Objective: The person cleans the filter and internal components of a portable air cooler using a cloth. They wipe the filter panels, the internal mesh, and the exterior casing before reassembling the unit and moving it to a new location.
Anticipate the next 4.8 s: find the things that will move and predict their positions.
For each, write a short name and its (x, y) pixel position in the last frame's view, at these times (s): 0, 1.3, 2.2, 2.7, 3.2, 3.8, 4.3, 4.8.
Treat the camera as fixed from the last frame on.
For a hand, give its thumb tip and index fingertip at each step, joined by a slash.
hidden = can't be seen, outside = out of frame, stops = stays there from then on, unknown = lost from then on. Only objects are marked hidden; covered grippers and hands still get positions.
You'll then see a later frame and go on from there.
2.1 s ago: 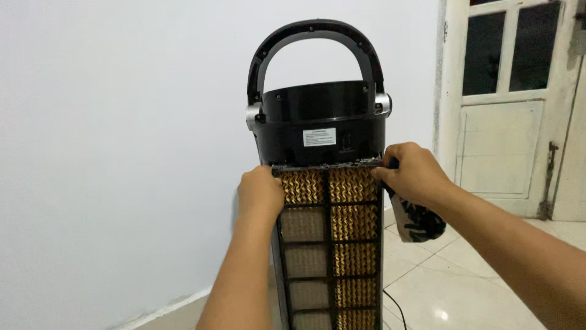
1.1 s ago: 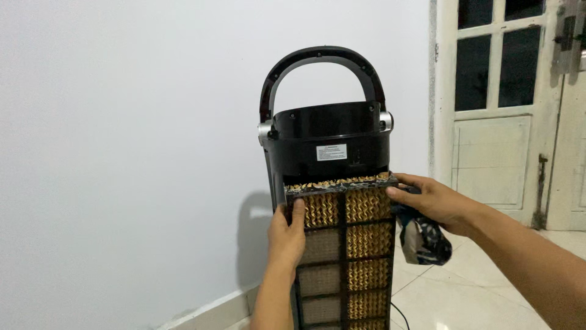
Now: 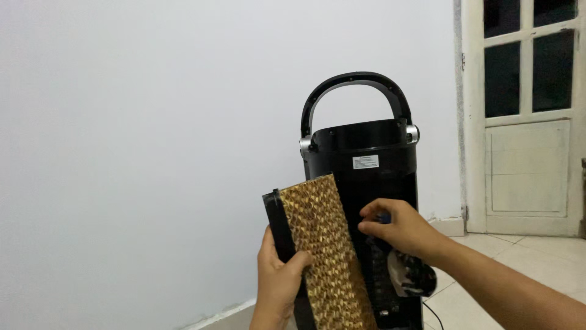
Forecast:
brown honeycomb cooling pad: (331, 270) (385, 262) (382, 265) (379, 261) (380, 256) (386, 260) (383, 262) (383, 257)
dark blue patterned cloth: (410, 273) (467, 278) (454, 273) (455, 271) (441, 256) (448, 252) stops
left hand: (308, 255)/(297, 223) (349, 248)/(332, 211) (342, 240)/(329, 218) (335, 236)/(331, 241) (338, 220)/(334, 235) (340, 219)/(337, 228) (338, 220)/(335, 229) (342, 227)/(337, 231)
right hand: (358, 228)/(360, 217) (422, 233)/(421, 223) (414, 233)/(424, 227) (411, 216)/(431, 223) (418, 201)/(426, 199) (423, 195)/(432, 207) stops

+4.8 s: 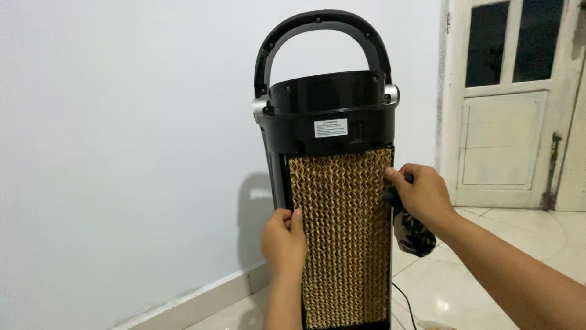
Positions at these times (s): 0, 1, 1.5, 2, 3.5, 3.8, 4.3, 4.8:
brown honeycomb cooling pad: (341, 242) (313, 237) (215, 261) (285, 249) (339, 247) (334, 243) (336, 247) (317, 250)
dark blue patterned cloth: (412, 234) (397, 250) (358, 286) (406, 233) (411, 244) (415, 260) (438, 281) (546, 299)
left hand: (296, 211)/(291, 216) (265, 221)/(253, 215) (140, 300)/(143, 306) (231, 298)/(219, 317) (328, 261)/(288, 237) (336, 265)/(295, 240) (369, 263)/(328, 226) (509, 275)/(465, 234)
right hand: (387, 170)/(395, 187) (360, 187)/(365, 173) (305, 243)/(326, 231) (321, 219)/(331, 179) (367, 184)/(388, 167) (373, 206)/(372, 175) (391, 229)/(387, 186) (503, 240)/(495, 217)

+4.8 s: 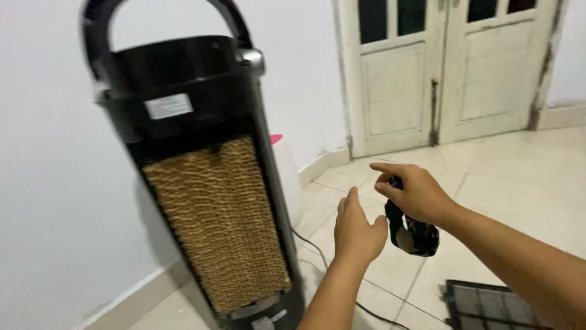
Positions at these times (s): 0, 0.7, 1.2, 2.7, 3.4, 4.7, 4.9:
dark blue patterned cloth: (412, 233) outside outside (354, 230) (290, 234) (258, 209) (251, 169)
black mesh filter panel: (499, 310) outside (481, 321) (295, 245) (212, 230) (201, 224) (196, 226)
left hand: (383, 219)/(351, 189) outside outside (230, 212)/(219, 173) (172, 231)/(129, 209) (150, 225)/(97, 193) (146, 203)/(88, 159)
right hand: (379, 188)/(374, 168) outside outside (345, 237)/(335, 221) (280, 246)/(280, 204) (260, 221)/(259, 163) (246, 169)/(248, 134)

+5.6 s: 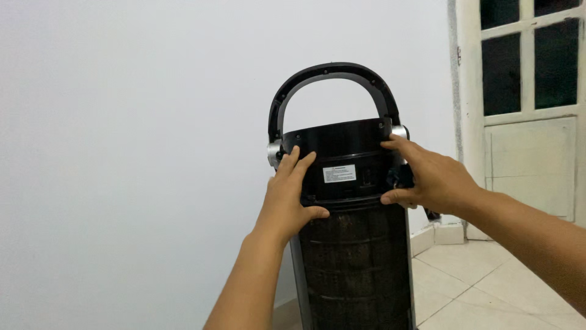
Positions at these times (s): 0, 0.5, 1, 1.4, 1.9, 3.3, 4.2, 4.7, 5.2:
dark blue patterned cloth: (403, 179) (400, 189) (444, 245) outside outside outside outside outside outside
black mesh filter panel: (355, 280) (355, 287) (366, 316) (367, 324) stops
left hand: (330, 221)/(315, 155) (322, 226)/(308, 168) (342, 233)/(315, 174) (419, 312)/(381, 253) outside outside outside outside outside
right hand: (383, 207)/(382, 145) (380, 218)/(380, 164) (439, 239)/(403, 176) outside/(497, 323) outside outside outside outside outside

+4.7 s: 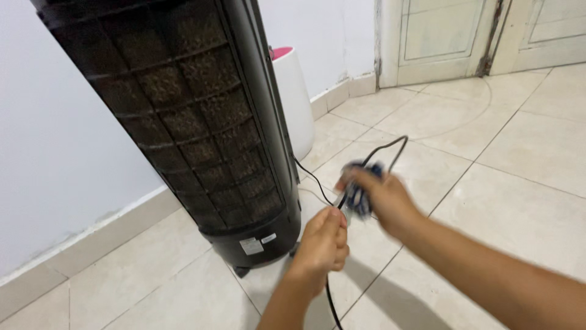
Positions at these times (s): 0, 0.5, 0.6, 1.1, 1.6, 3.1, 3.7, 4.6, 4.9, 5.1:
dark blue patterned cloth: (361, 188) (365, 209) (355, 216) (391, 174) (358, 229) (344, 221) (339, 241) (348, 212) (335, 200) (312, 225)
black power cord: (380, 148) (391, 172) (384, 163) (368, 208) (338, 243) (313, 225) (301, 221) (331, 236) (336, 245) (305, 232)
clear spray bottle with orange trigger: (333, 212) (333, 212) (333, 212) (333, 212) (333, 212) (333, 212) (352, 220) (480, 202) stops
left hand: (338, 213)/(346, 219) (344, 221)/(358, 236) (343, 222)/(356, 232) (349, 228)/(360, 239) (347, 220)/(357, 237) (306, 241)/(317, 239) (297, 239)/(307, 236) (329, 243)/(335, 252) (319, 230)/(327, 240) (301, 223)/(314, 235)
right hand: (359, 170)/(352, 175) (364, 195)/(356, 197) (350, 201)/(345, 204) (382, 160)/(374, 162) (353, 202)/(345, 207) (341, 221)/(329, 195) (352, 242)/(322, 224) (346, 202)/(338, 211) (337, 191)/(328, 199) (315, 212)/(313, 222)

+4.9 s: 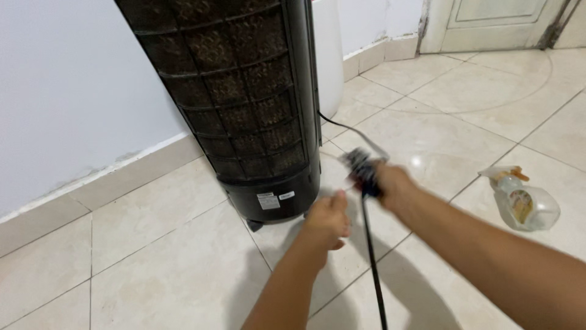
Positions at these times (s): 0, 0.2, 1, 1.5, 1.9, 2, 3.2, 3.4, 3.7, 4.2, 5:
dark blue patterned cloth: (363, 171) (334, 195) (336, 136) (334, 208) (343, 84) (332, 49) hidden outside outside outside outside
black mesh filter panel: (238, 87) (238, 87) (238, 87) (238, 87) (238, 87) (238, 87) (238, 87) (238, 87) hidden hidden (291, 108)
black power cord: (365, 215) (335, 197) (330, 163) (323, 162) (292, 98) (290, 56) outside outside outside outside outside
black portable air cooler: (245, 92) (245, 92) (245, 92) (245, 92) (245, 92) (245, 92) (245, 92) outside outside (227, 45) (261, 71)
left hand: (342, 200)/(349, 212) (324, 190)/(335, 204) (312, 176)/(320, 183) (312, 195)/(317, 198) (275, 98)/(279, 112) (282, 34)/(294, 45) outside outside outside outside outside
right hand: (366, 162)/(355, 170) (339, 182)/(335, 192) (334, 119)/(332, 129) (328, 187)/(322, 203) (353, 63)/(339, 69) (334, 23)/(312, 36) outside outside outside outside outside

